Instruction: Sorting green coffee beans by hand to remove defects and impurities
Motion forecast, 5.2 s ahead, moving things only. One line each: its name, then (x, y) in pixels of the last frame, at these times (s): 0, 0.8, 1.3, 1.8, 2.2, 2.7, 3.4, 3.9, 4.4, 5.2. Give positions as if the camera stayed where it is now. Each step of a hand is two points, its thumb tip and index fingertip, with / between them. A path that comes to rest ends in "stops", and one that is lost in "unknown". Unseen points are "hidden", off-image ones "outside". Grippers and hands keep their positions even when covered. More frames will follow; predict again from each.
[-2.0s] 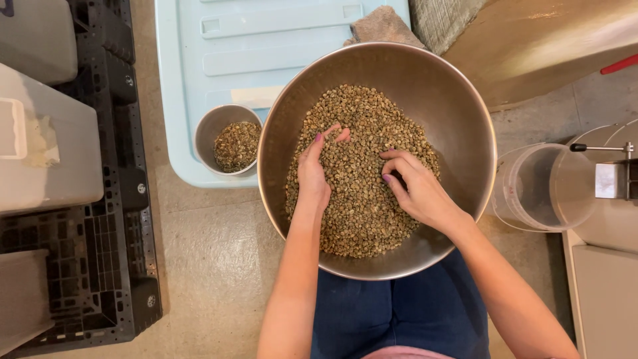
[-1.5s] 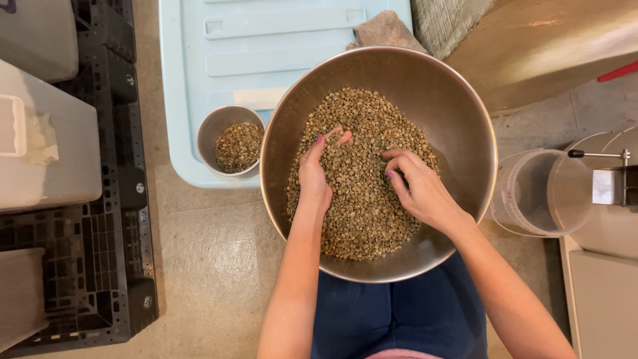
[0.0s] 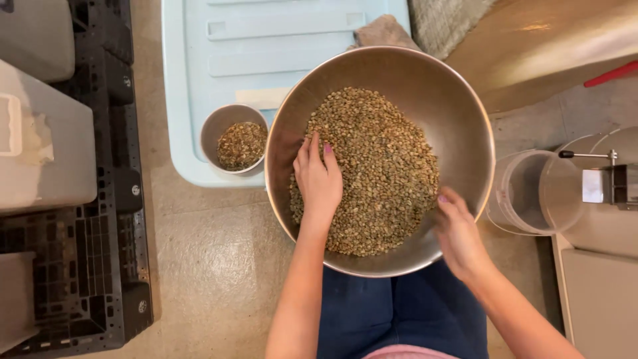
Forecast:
green coffee beans: (367, 170) (371, 174) (369, 176) (369, 177) (364, 176) (362, 173) (359, 173) (353, 174) (368, 174) (374, 174)
left hand: (327, 145)/(316, 133) (344, 142)/(334, 152) (331, 162)/(324, 173) (333, 157)/(350, 150) (336, 161)/(342, 160) (328, 169)/(344, 163) (336, 160)/(349, 156) (318, 153)/(332, 140) (310, 160)/(308, 150) (338, 174)/(325, 160)
right hand: (441, 200)/(442, 187) (404, 170)/(389, 170) (397, 165)/(377, 166) (400, 165)/(383, 167) (381, 175)/(383, 155) (360, 183)/(357, 175) (368, 176)/(366, 177) (358, 160)/(357, 166) (241, 140)/(239, 138) (412, 207)/(407, 193)

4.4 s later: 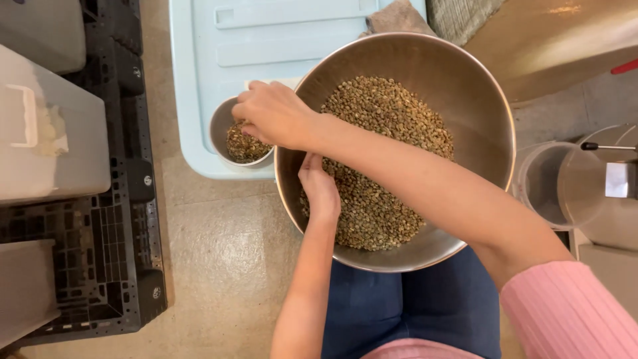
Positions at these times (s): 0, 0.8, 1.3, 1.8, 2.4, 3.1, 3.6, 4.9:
left hand: (316, 147)/(315, 137) (344, 160)/(331, 147) (335, 158)/(333, 149) (334, 152)/(333, 146) (331, 152)/(331, 148) (324, 155)/(334, 149) (328, 150)/(342, 137) (329, 160)/(335, 156)
right hand: (247, 125)/(244, 124) (419, 195)/(415, 181) (397, 154)/(392, 158) (395, 160)/(385, 159) (396, 169)/(375, 168) (405, 164)/(386, 169) (416, 162)/(396, 162) (409, 164)/(400, 149)

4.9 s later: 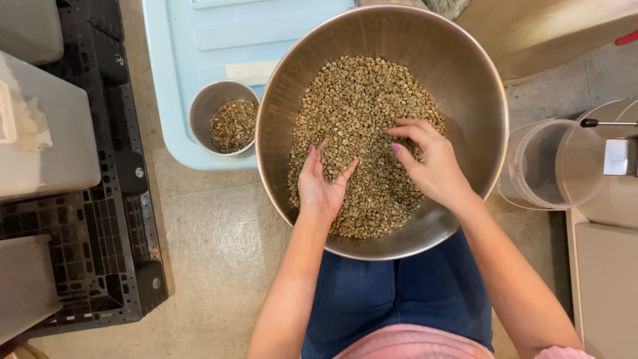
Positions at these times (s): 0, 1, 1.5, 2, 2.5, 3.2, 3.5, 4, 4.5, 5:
green coffee beans: (359, 148) (369, 147) (372, 147) (373, 146) (368, 148) stops
left hand: (313, 144)/(321, 139) (321, 146)/(322, 127) (317, 146)/(316, 128) (320, 143)/(311, 128) (325, 139)/(319, 132) (328, 140)/(334, 133) (327, 143)/(334, 133) (327, 146)/(337, 132) (328, 143)/(338, 127) (329, 142)/(340, 128)
right hand: (396, 145)/(387, 129) (385, 200)/(378, 187) (434, 166)/(432, 152) (438, 158)/(437, 141) (399, 146)/(397, 144) (390, 137)/(391, 136) (387, 141)/(385, 136) (388, 156)/(389, 149) (385, 160)/(383, 135) (372, 151)/(370, 140)

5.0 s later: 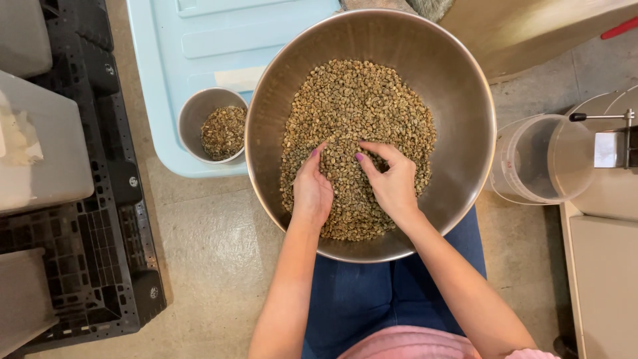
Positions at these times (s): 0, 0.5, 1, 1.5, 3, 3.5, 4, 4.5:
left hand: (318, 145)/(328, 131) (317, 143)/(326, 129) (308, 147)/(318, 135) (291, 155)/(292, 135) (317, 153)/(291, 136) (315, 150)/(289, 138) (320, 139)/(300, 142) (324, 131)/(318, 143)
right hand: (361, 153)/(359, 141) (361, 155)/(356, 152) (361, 156)/(362, 159) (250, 130)/(252, 134) (381, 151)/(360, 146) (409, 108)/(397, 100) (388, 125)/(395, 134) (373, 143)/(382, 142)

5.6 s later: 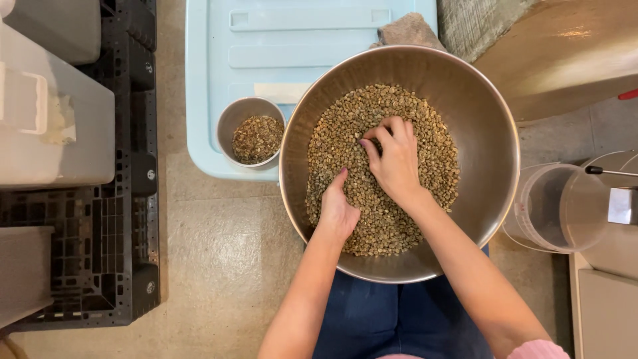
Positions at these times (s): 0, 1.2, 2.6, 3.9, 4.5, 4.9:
left hand: (348, 162)/(350, 169) (347, 161)/(349, 169) (347, 175)/(348, 173) (346, 163)/(339, 165) (357, 148)/(344, 159) (360, 148)/(345, 163)
right hand: (364, 141)/(368, 142) (361, 127)/(352, 119) (325, 91)/(309, 72) (428, 157)/(431, 144) (393, 177)/(386, 160) (411, 183)/(402, 172)

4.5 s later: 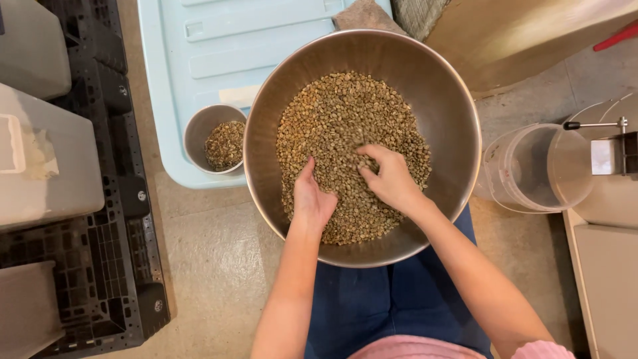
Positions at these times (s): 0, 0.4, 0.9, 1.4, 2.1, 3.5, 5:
left hand: (317, 141)/(312, 154) (319, 142)/(314, 158) (320, 145)/(315, 156) (318, 145)/(316, 152) (315, 145)/(311, 157) (319, 149)/(320, 159) (314, 159)/(335, 149)
right hand: (364, 165)/(355, 148) (382, 167)/(372, 158) (382, 170)/(373, 159) (369, 188)/(374, 160) (348, 147)/(343, 147) (369, 171)/(362, 164) (361, 163)/(352, 152)

